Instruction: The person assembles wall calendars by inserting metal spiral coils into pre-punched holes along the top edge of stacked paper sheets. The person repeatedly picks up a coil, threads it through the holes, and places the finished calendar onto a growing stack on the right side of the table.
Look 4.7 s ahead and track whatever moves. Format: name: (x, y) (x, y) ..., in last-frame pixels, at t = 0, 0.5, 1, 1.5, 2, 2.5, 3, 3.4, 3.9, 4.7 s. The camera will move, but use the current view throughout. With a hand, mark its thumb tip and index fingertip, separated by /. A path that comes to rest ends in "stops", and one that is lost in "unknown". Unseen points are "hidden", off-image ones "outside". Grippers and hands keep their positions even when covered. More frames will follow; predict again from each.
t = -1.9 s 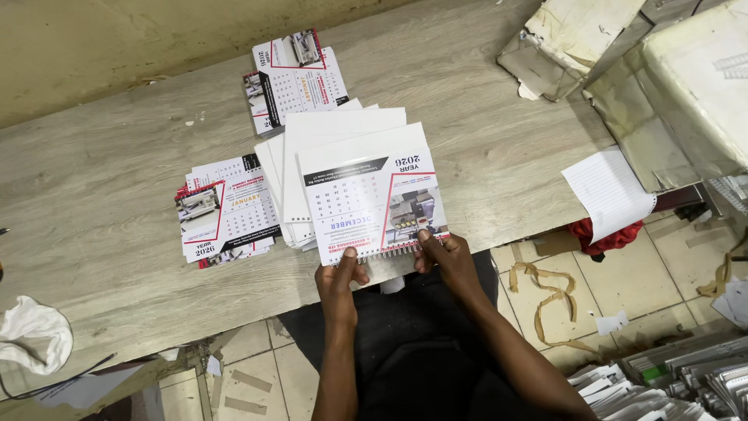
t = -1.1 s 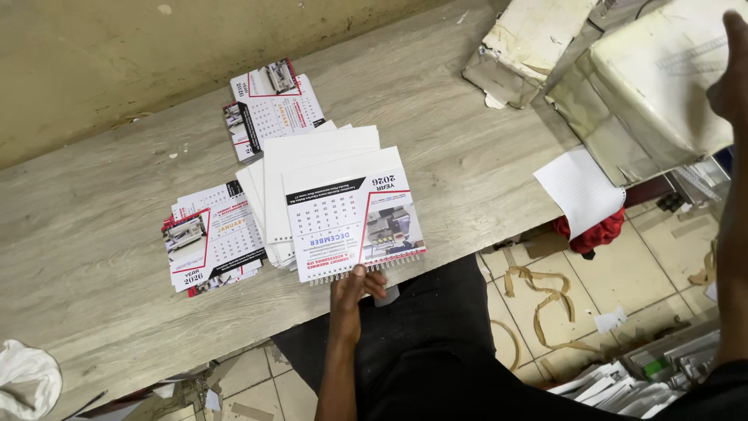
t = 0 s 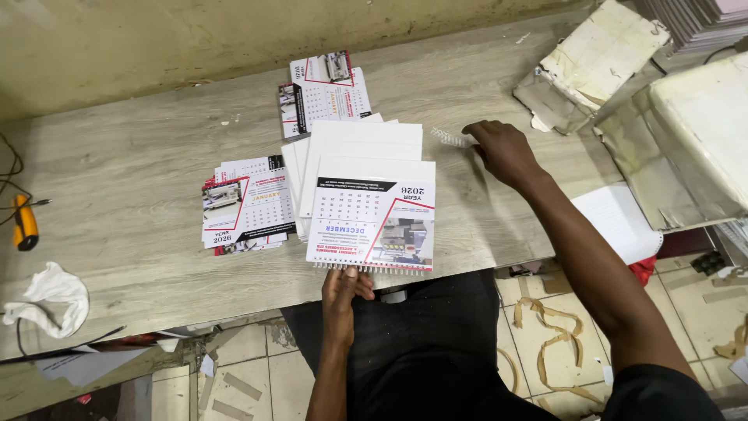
spiral-bound 2026 calendar: (372, 215) (394, 223) (555, 212) stops
white punched backing board: (367, 143) (367, 143) (367, 143) (344, 169) (345, 197) (359, 201) stops
set of printed calendar pages: (248, 208) (248, 208) (248, 208) (248, 208) (248, 208) (246, 210) (258, 212) (252, 211) (250, 217) (237, 333)
left hand: (352, 270)/(362, 274) (364, 274)/(366, 265) (439, 305)/(447, 299) (346, 235)/(335, 213) (321, 262)/(321, 252) (205, 229)/(193, 219) (236, 211)/(233, 180) (232, 212)/(227, 186) (227, 214)/(224, 193) (211, 356)/(207, 349)
right hand: (472, 146)/(467, 136) (453, 287)/(435, 268) (566, 243)/(566, 234) (493, 219)/(499, 209) (398, 231)/(381, 214) (435, 255)/(435, 239) (440, 272)/(440, 256) (448, 277)/(449, 256) (452, 281)/(453, 259) (379, 307)/(355, 311)

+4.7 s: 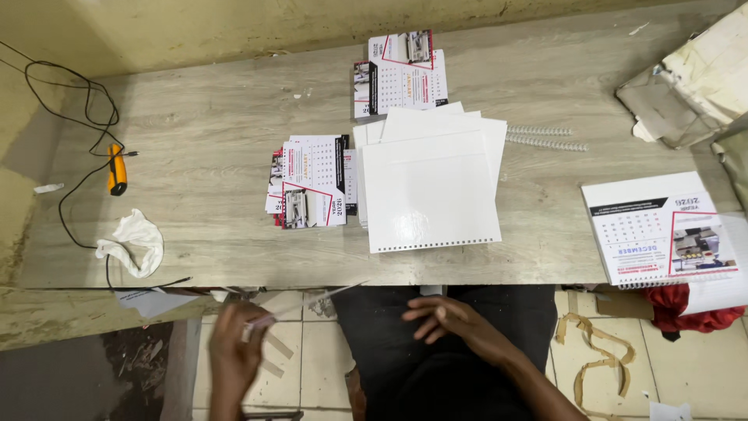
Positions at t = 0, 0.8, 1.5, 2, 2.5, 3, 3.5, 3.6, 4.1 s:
white punched backing board: (430, 191) (430, 191) (430, 191) (427, 154) (426, 153) (439, 168) (431, 119) (432, 135) (437, 158)
set of printed calendar pages: (292, 302) (418, 289) (426, 266) (449, 211) (442, 212) (435, 185) (431, 187) (437, 204) (439, 216)
left hand: (268, 319)/(266, 312) (377, 287)/(378, 283) (395, 268)/(388, 267) (358, 233)/(353, 224) (374, 213)/(376, 195) (394, 190)/(381, 162) (382, 205)/(384, 191) (377, 220)/(385, 207) (393, 252)/(402, 244)
right hand: (438, 305)/(410, 303) (464, 289)/(454, 279) (451, 267)/(448, 262) (489, 228)/(494, 219) (485, 224)/(508, 194) (473, 188)/(483, 149) (478, 209)/(491, 178) (479, 222)/(490, 190) (563, 155)/(559, 144)

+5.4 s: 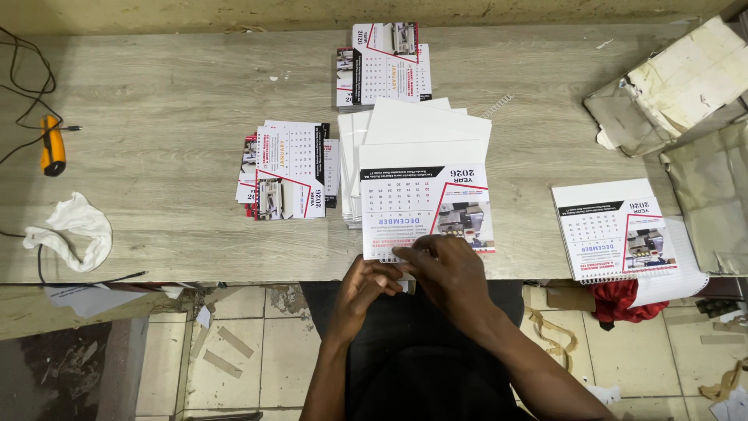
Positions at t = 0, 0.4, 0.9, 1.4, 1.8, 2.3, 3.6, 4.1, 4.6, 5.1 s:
metal spiral coil: (407, 262) (398, 262) (400, 262) (430, 257) (430, 258) (427, 257) hidden (611, 183) stops
white punched backing board: (421, 158) (421, 157) (421, 158) (421, 158) (424, 152) (424, 154) hidden (645, 265) stops
set of printed calendar pages: (427, 210) (426, 213) (427, 213) (426, 212) (426, 210) (425, 211) (666, 250) (627, 220) stops
white punched backing board: (430, 124) (430, 124) (430, 124) (430, 124) (430, 124) (430, 124) (430, 124) (430, 124) (427, 161) (415, 188)
left hand: (384, 277)/(391, 270) (381, 272)/(388, 264) (386, 267)/(393, 264) (383, 259)/(388, 257) (382, 255)/(387, 261) (380, 248)/(386, 260) (428, 285)/(434, 274) (414, 286)/(420, 281) (404, 280)/(411, 278) (308, 240)/(309, 234)
right hand: (406, 263)/(400, 248) (397, 264)/(388, 255) (398, 264)/(390, 257) (403, 291)/(405, 292) (442, 252)/(430, 268) (472, 247)/(464, 253) (723, 243)/(706, 234) (612, 172)/(606, 159) (447, 222)/(445, 198) (456, 250)/(451, 221)

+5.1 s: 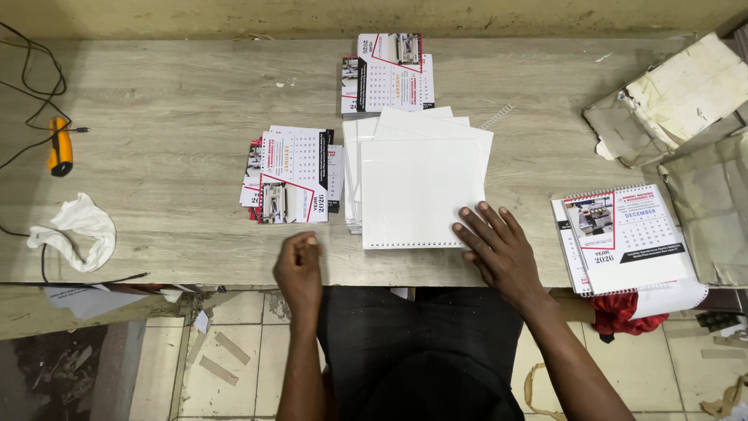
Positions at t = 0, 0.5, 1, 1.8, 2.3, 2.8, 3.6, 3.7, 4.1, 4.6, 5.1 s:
metal spiral coil: (497, 117) (497, 117) (497, 117) (497, 117) (497, 117) (497, 117) (497, 117) (497, 117) (497, 117) (505, 116) (554, 201)
white punched backing board: (421, 193) (424, 194) (424, 194) (432, 180) (438, 185) (445, 180) (434, 137) (447, 145) (429, 155) (429, 163) (427, 163)
set of printed calendar pages: (293, 177) (293, 174) (280, 161) (413, 235) (415, 247) (436, 196) (435, 203) (442, 206) (431, 211) stops
left hand: (313, 243)/(314, 237) (331, 215)/(313, 198) (257, 198)/(258, 195) (349, 213)/(359, 212) (355, 217)/(352, 199) (390, 200)/(381, 166) (381, 208)/(384, 200) (373, 224)/(383, 223) (378, 255)/(392, 262) (378, 259)/(392, 263) (435, 306)/(442, 301)
right hand: (460, 255)/(455, 226) (455, 295)/(447, 285) (458, 298)/(450, 287) (467, 274)/(489, 258) (464, 269)/(467, 238) (473, 202)/(483, 169) (480, 225)/(490, 204) (481, 227)/(489, 206) (483, 223)/(483, 215) (496, 133)/(493, 119) (541, 222)/(556, 210)

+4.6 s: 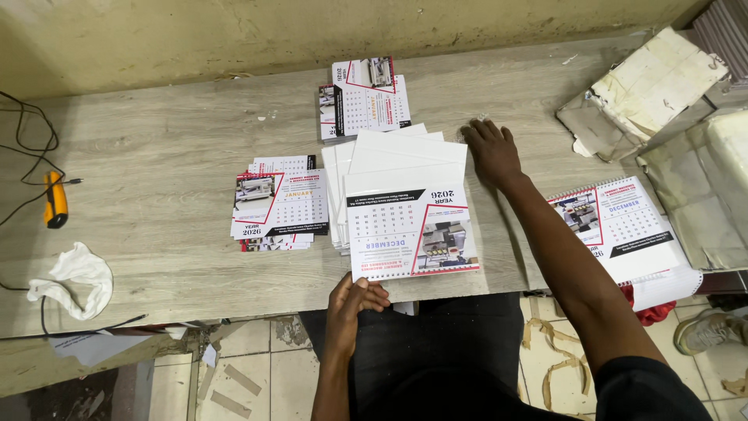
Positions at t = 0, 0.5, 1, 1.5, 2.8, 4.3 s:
metal spiral coil: (479, 124) (530, 201) (476, 315) (384, 293) (417, 276) (425, 280)
left hand: (364, 279)/(379, 281) (424, 320)/(433, 314) (449, 329)/(452, 332) (374, 312)/(389, 307) (370, 277)/(378, 285) (398, 278)/(408, 296)
right hand: (472, 142)/(467, 128) (522, 225)/(535, 212) (469, 330)/(485, 319) (395, 294)/(386, 283) (398, 275)/(394, 296) (460, 271)/(458, 276)

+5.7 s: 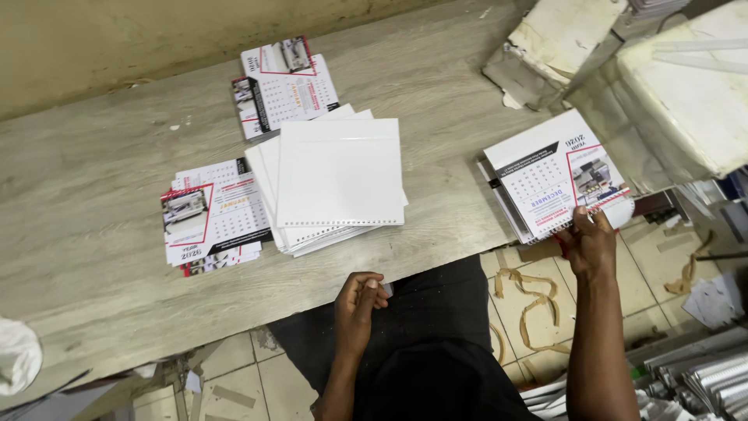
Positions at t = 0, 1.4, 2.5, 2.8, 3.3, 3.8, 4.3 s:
white punched backing board: (535, 138) (517, 149) stops
white punched backing board: (340, 172) (340, 172) (332, 194) (346, 202) (328, 202) (321, 220) (295, 157)
set of printed calendar pages: (216, 218) (222, 214) (286, 233) (344, 226) (345, 238) (336, 206) (334, 203)
left hand: (374, 281)/(383, 281) (219, 212)/(215, 179) (271, 240)/(285, 247) (347, 239)/(354, 245) (290, 243)/(249, 217) (293, 229)/(273, 204) (288, 240)/(282, 223)
right hand: (575, 204)/(586, 221) (415, 229)/(414, 229) (391, 226)/(401, 214) (425, 236)/(402, 227) (399, 246)/(402, 218) (374, 204)/(373, 160) (380, 209)/(382, 179)

